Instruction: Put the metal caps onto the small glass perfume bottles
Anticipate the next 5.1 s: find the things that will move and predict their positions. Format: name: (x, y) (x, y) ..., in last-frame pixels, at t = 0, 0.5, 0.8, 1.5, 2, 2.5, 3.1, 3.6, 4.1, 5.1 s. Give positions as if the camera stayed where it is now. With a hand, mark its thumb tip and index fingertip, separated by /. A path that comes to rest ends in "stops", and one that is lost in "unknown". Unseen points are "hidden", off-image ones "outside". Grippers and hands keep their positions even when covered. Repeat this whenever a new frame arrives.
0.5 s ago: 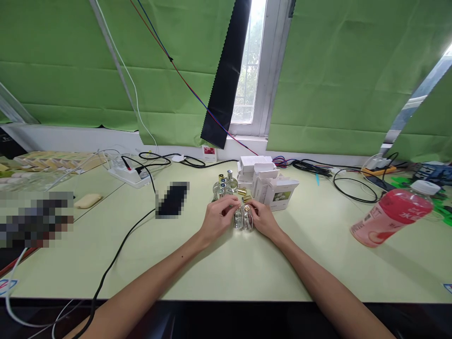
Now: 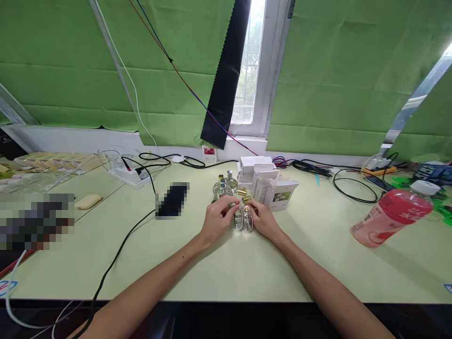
left hand: (238, 206)/(241, 205) (238, 206)/(241, 204) (239, 208)/(242, 204) (240, 208)/(241, 201) (240, 209)/(242, 201) (241, 209)/(241, 201) (240, 210)/(242, 201) (246, 217)/(243, 199) (247, 219)/(243, 198) (245, 220)/(242, 200)

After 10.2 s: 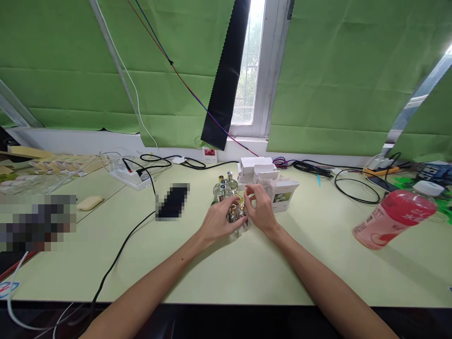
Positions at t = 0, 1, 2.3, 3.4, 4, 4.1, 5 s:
gold metal cap: (246, 195) (241, 197) (241, 201) stops
right hand: (248, 195)/(244, 187) (242, 200)/(240, 194) (242, 204)/(239, 198) (242, 205)/(244, 207) (239, 205)/(246, 206) stops

